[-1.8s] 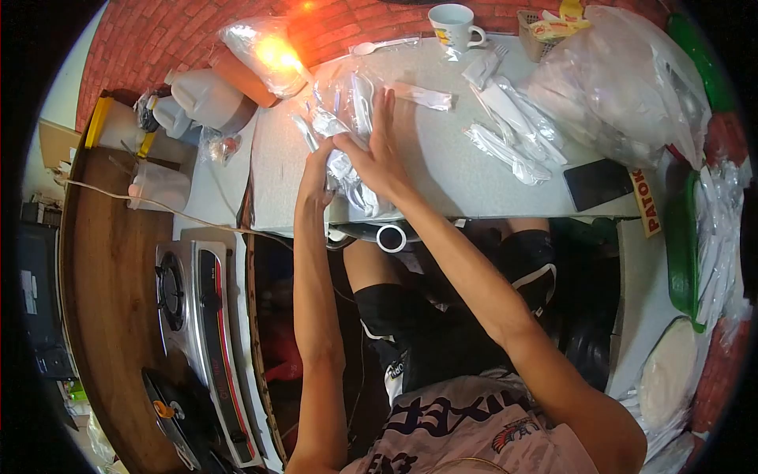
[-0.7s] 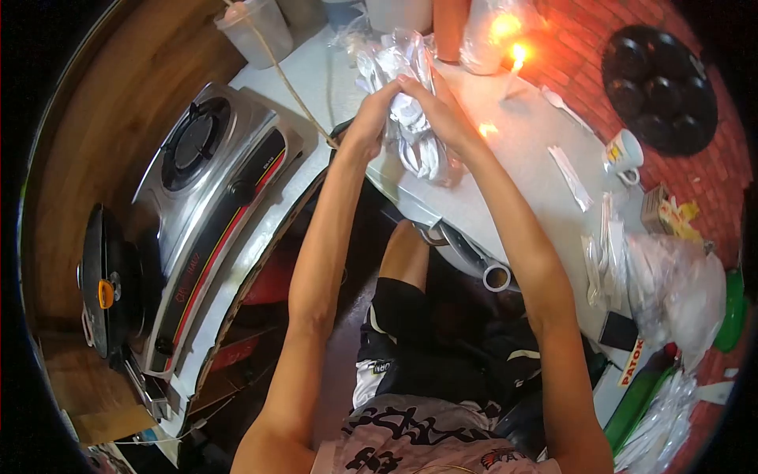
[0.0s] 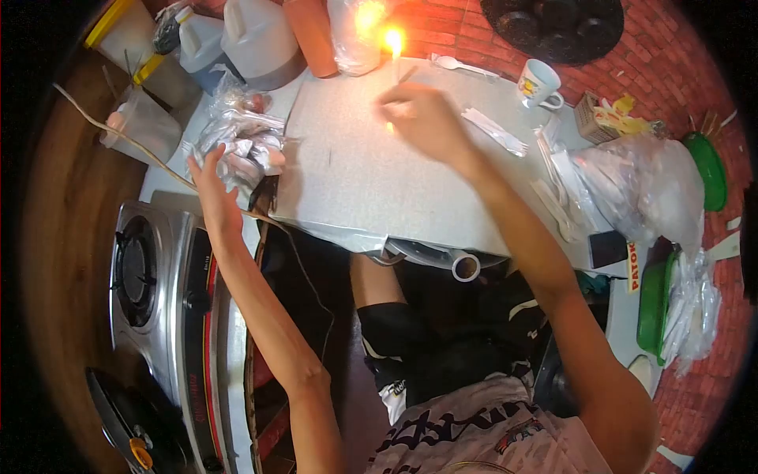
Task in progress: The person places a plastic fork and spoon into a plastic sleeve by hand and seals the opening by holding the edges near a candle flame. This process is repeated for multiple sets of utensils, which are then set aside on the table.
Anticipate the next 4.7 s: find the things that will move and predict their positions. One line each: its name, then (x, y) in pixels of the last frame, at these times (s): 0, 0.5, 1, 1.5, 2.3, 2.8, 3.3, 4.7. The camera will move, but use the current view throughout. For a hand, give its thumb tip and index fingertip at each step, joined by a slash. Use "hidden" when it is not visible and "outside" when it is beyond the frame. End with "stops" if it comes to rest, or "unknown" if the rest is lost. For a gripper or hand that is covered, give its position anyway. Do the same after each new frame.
white utensil set in clear sleeve: (495, 132) (482, 111) (467, 90) (483, 146) (499, 154) (464, 114) (453, 106) (453, 125)
wrapped white plastic spoon: (462, 66) (455, 67) (455, 103) (438, 183) hidden hidden hidden hidden
left hand: (220, 139)/(208, 159) (312, 161)/(307, 154) (303, 166)/(304, 165) (433, 204)/(431, 184) (342, 122)/(342, 111) (444, 97)/(445, 106) (460, 109)/(461, 116) (471, 128)/(462, 130)
right hand: (381, 112)/(383, 103) (463, 77)/(468, 69) (465, 96)/(468, 88) (478, 143)/(479, 137) (504, 155)/(487, 147) (488, 114)/(468, 118) (481, 124)/(471, 123) (483, 122)/(475, 130)

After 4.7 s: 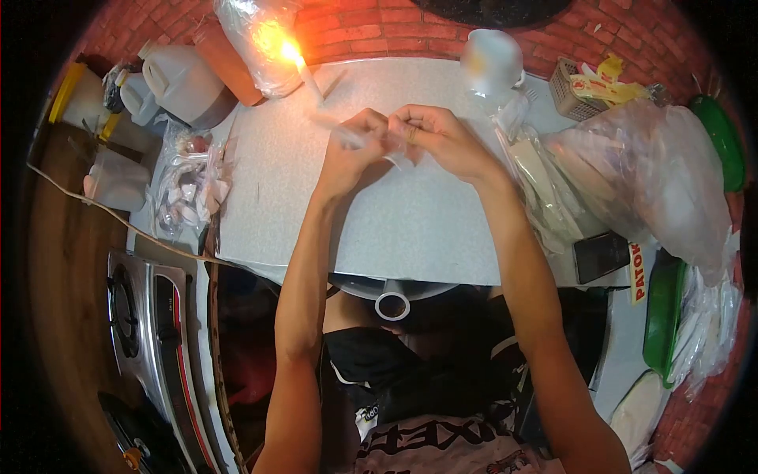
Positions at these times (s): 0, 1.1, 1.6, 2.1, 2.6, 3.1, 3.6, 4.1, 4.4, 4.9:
white utensil set in clear sleeve: (361, 137) (367, 129) (440, 164) (410, 168) (413, 196) (418, 171) (417, 172) (418, 169) (419, 169) (411, 175)
left hand: (385, 136)/(376, 141) (402, 146)/(392, 127) (349, 145)/(378, 115) (359, 110)/(363, 112) (398, 135)/(396, 127) (409, 149)/(390, 123) (396, 143)/(399, 130) (405, 144)/(398, 129) (405, 136)/(393, 121) (395, 121)/(396, 119)
right hand: (393, 126)/(388, 138) (440, 84)/(434, 98) (412, 117)/(405, 123) (413, 147)/(384, 141) (407, 119)/(401, 116) (414, 131)/(410, 124) (424, 140)/(415, 134) (426, 131)/(420, 123) (414, 137)/(421, 113) (409, 126)/(404, 124)

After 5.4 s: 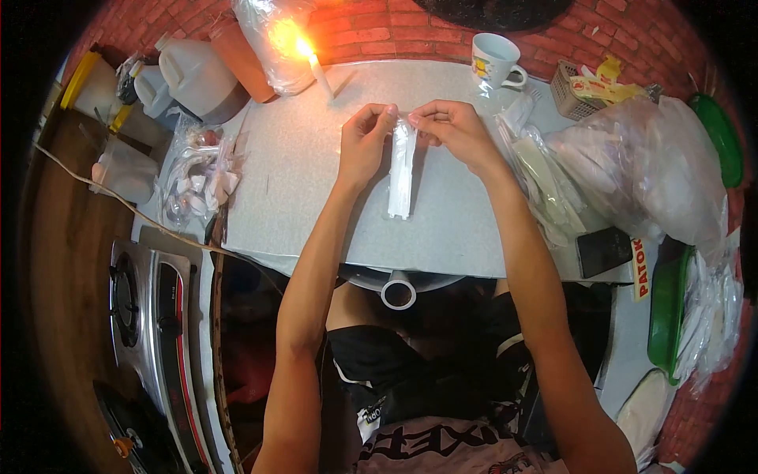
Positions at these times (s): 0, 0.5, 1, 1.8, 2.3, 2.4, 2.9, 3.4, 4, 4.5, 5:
white utensil set in clear sleeve: (402, 168) (404, 170) (414, 173) (413, 167) (406, 164) (405, 164) (422, 158) (383, 136) (339, 89) (336, 92) (326, 94)
left hand: (392, 110)/(399, 115) (391, 122)/(398, 116) (402, 124)/(404, 119) (389, 117)/(399, 113) (392, 112)/(395, 114) (390, 111)/(395, 114) (418, 128)/(424, 134) (371, 100)/(384, 109) (317, 55)/(342, 60) (314, 58)/(339, 59) (303, 66)/(329, 66)
right hand: (413, 116)/(408, 118) (422, 125)/(406, 119) (422, 122)/(412, 122) (409, 115)/(400, 119) (411, 111)/(406, 117) (412, 109)/(406, 117) (420, 102)/(411, 110) (424, 98)/(409, 107) (416, 105)/(412, 119) stops

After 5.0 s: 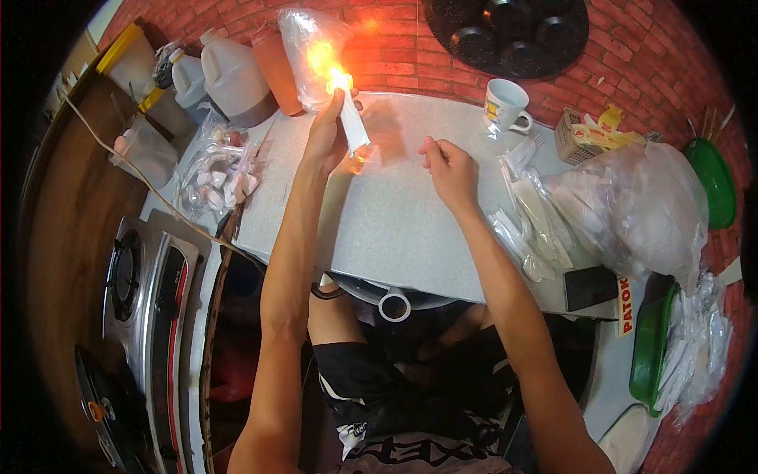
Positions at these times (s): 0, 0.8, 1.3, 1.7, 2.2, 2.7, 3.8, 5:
white utensil set in clear sleeve: (352, 118) (403, 174) (410, 177) (405, 183) (396, 189) (394, 192) (304, 150) (274, 142)
left hand: (336, 89)/(358, 93) (410, 144)/(419, 156) (414, 132)/(418, 143) (411, 139)/(417, 148) (412, 144)/(417, 153) (415, 149)/(420, 162) (268, 128)/(276, 127) (521, 205)/(537, 192)

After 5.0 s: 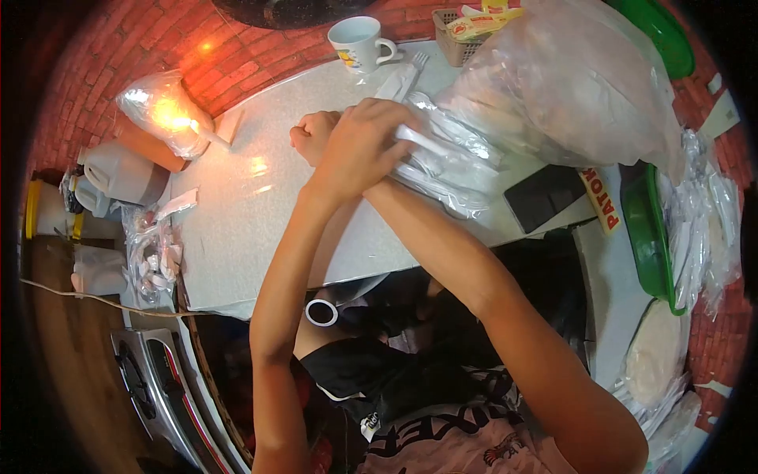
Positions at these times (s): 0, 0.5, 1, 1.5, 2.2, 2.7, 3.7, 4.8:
white utensil set in clear sleeve: (422, 141) (274, 135) (267, 152) (265, 181) (251, 180) (272, 179) (305, 199) (306, 201)
left hand: (406, 144)/(417, 121) (267, 142)/(266, 143) (267, 148)/(277, 153) (255, 140)/(267, 148) (249, 148)/(263, 158) (259, 140)/(278, 152) (274, 158)/(273, 150) (279, 165)/(276, 159)
right hand: (304, 135)/(304, 137) (298, 96)/(291, 116) (275, 141)/(277, 132) (278, 146)/(281, 140) (277, 117)/(273, 124) (277, 120)/(286, 110) (290, 148)/(284, 144) (291, 163)/(293, 159)

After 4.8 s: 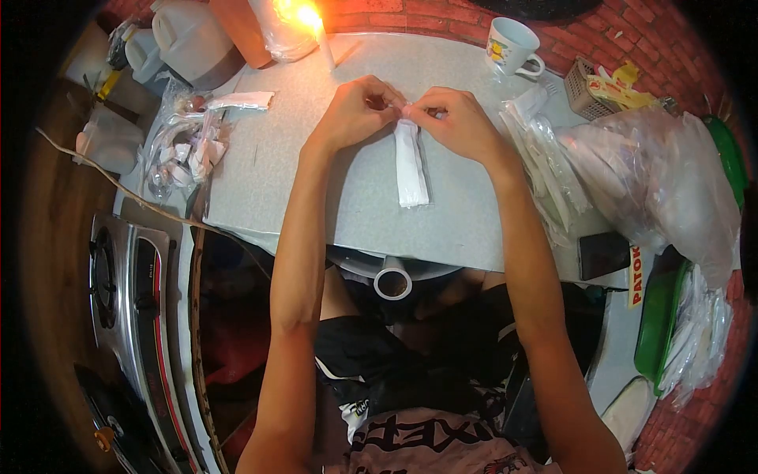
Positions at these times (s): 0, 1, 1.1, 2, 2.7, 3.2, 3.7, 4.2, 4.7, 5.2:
white utensil set in clear sleeve: (410, 161) (410, 168) (410, 169) (406, 149) (399, 144) (411, 139) (409, 144) (404, 141) (402, 118) (327, 75)
left hand: (396, 112)/(394, 105) (397, 102)/(395, 101) (397, 104)/(394, 101) (405, 79)/(406, 91) (400, 73)/(400, 83) (395, 68)/(396, 83) (402, 75)/(405, 88) (399, 71)/(401, 84) (421, 88)/(431, 96) (319, 47)/(348, 43)
right hand: (414, 117)/(414, 114) (419, 105)/(421, 103) (419, 109)/(422, 105) (415, 85)/(411, 90) (430, 79)/(419, 90) (429, 81)/(410, 79) (424, 87)/(411, 85) (422, 79)/(413, 84) (442, 66)/(430, 68) (411, 93)/(413, 93)

